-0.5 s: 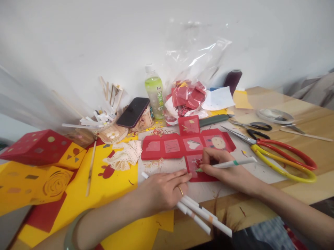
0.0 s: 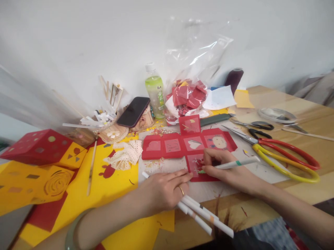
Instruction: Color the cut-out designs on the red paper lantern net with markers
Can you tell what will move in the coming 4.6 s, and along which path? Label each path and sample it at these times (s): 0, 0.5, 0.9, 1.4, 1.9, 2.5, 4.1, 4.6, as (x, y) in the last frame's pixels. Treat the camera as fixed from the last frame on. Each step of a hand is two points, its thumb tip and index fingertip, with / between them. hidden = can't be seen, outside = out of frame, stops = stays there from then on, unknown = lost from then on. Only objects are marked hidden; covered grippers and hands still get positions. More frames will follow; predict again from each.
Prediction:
red paper lantern net: (192, 144) (192, 144) (192, 144) (192, 144) (192, 144) (192, 144) (291, 120) (190, 168)
white marker with green band: (229, 165) (229, 164) (228, 164) (229, 166) (229, 167) (230, 168) outside (270, 206)
bunch of white markers: (189, 205) (189, 205) (189, 205) (189, 205) (189, 205) (189, 206) (163, 220) (176, 205)
left hand: (185, 189)/(188, 185) (185, 188)/(188, 185) (185, 188)/(188, 185) (185, 188)/(187, 185) (185, 188)/(187, 185) (184, 188)/(187, 185) (171, 199)/(183, 194) (184, 246)/(191, 235)
right hand: (203, 166)/(213, 168) (202, 163)/(212, 167) (203, 164)/(211, 167) (202, 165)/(212, 168) (202, 166)/(211, 169) (203, 167)/(212, 170) (265, 137)/(252, 140) (235, 178)/(227, 170)

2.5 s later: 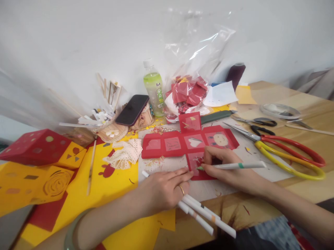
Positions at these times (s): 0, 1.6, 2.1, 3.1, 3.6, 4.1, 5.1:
red paper lantern net: (192, 142) (294, 116) (190, 166) (186, 175) stops
white marker with green band: (232, 166) outside (275, 206) (213, 130) (216, 135) (217, 134) (214, 131)
bunch of white markers: (190, 205) (164, 220) (176, 204) (194, 182) stops
left hand: (185, 187)/(188, 184) (172, 198)/(183, 194) (185, 249)/(192, 237) (189, 169)/(187, 169) (190, 170)/(190, 168) (189, 171)/(190, 169) (186, 171)/(186, 171)
right hand: (204, 165)/(213, 169) (270, 134)/(255, 137) (238, 177)/(229, 168) (196, 137)/(203, 138) (196, 141)/(204, 141) (197, 140)/(204, 140) (197, 138)/(204, 139)

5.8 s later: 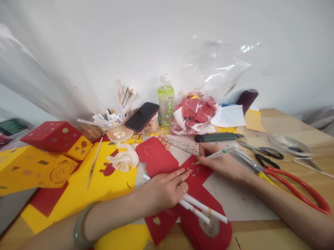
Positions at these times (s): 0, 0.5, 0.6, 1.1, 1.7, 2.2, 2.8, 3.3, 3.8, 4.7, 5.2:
red paper lantern net: (180, 191) (177, 185) (177, 184) (179, 192) stops
white marker with green band: (216, 155) (238, 144) (237, 146) (231, 146) (218, 147) (227, 136) (216, 156) (200, 149) (186, 148) (154, 138) (151, 142)
bunch of white markers: (187, 200) (180, 176) (182, 179) (169, 154) (162, 146) (154, 139) (163, 151) (163, 154) (157, 155) (144, 147) (141, 150)
left hand: (181, 187)/(181, 187) (175, 174)/(183, 172) (177, 177)/(183, 177) (176, 162)/(173, 165) (174, 159)/(174, 156) (169, 151)/(168, 148) (178, 166)/(177, 170) (177, 167)/(165, 182) (177, 163)/(165, 175) (156, 141)/(165, 146) (152, 145)/(166, 152)
right hand: (199, 157)/(208, 159) (206, 139)/(215, 144) (206, 140)/(214, 144) (208, 139)/(209, 149) (196, 137)/(203, 151) (205, 128)/(214, 142) (198, 142)/(206, 160) (188, 133)/(194, 157) (181, 129)/(187, 150) (155, 99)/(151, 111) (113, 121)/(114, 116)

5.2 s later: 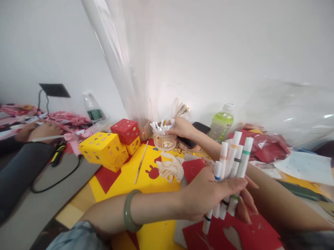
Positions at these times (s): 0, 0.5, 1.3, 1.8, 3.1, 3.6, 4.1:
red paper lantern net: (231, 233) (231, 233) (231, 233) (231, 233) (231, 233) (231, 233) (236, 243)
white marker with green band: (241, 174) (241, 176) (241, 176) (214, 160) (237, 175) (260, 199) hidden
bunch of white markers: (225, 177) (226, 179) (225, 179) (205, 169) (224, 176) (247, 199) (229, 196)
white marker with pink band: hidden (180, 115) (179, 121) (221, 112) (309, 209) outside outside
left hand: (251, 180)/(262, 192) (252, 181)/(262, 192) (252, 182)/(258, 193) (221, 158)/(222, 163) (255, 200)/(241, 191) (292, 244)/(267, 242) (239, 217)/(233, 215)
right hand: (167, 132)/(168, 128) (173, 118)/(176, 118) (178, 125)/(174, 120) (233, 93)/(233, 84) (275, 191)/(270, 207) (328, 244)/outside outside/(267, 237)

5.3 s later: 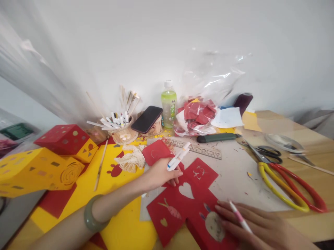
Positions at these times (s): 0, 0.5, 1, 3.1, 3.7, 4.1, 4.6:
red paper lantern net: (186, 190) (199, 174) (221, 148) (181, 177) (183, 179) stops
bunch of white markers: (175, 161) (141, 138) (110, 133) (170, 150) (174, 159) (175, 160) (172, 159)
white marker with pink band: (241, 219) (260, 166) (289, 81) (235, 206) (212, 150) (211, 153) (211, 155)
left hand: (183, 172)/(180, 172) (163, 139)/(160, 140) (136, 124)/(134, 125) (181, 161)/(178, 161) (185, 169)/(186, 170) (187, 169)/(188, 168) (188, 166)/(186, 167)

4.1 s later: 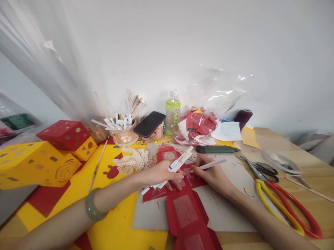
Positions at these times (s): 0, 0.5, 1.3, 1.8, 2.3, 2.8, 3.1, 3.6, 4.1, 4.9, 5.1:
left hand: (185, 178)/(186, 177) (186, 175)/(183, 176) (184, 174)/(181, 177) stops

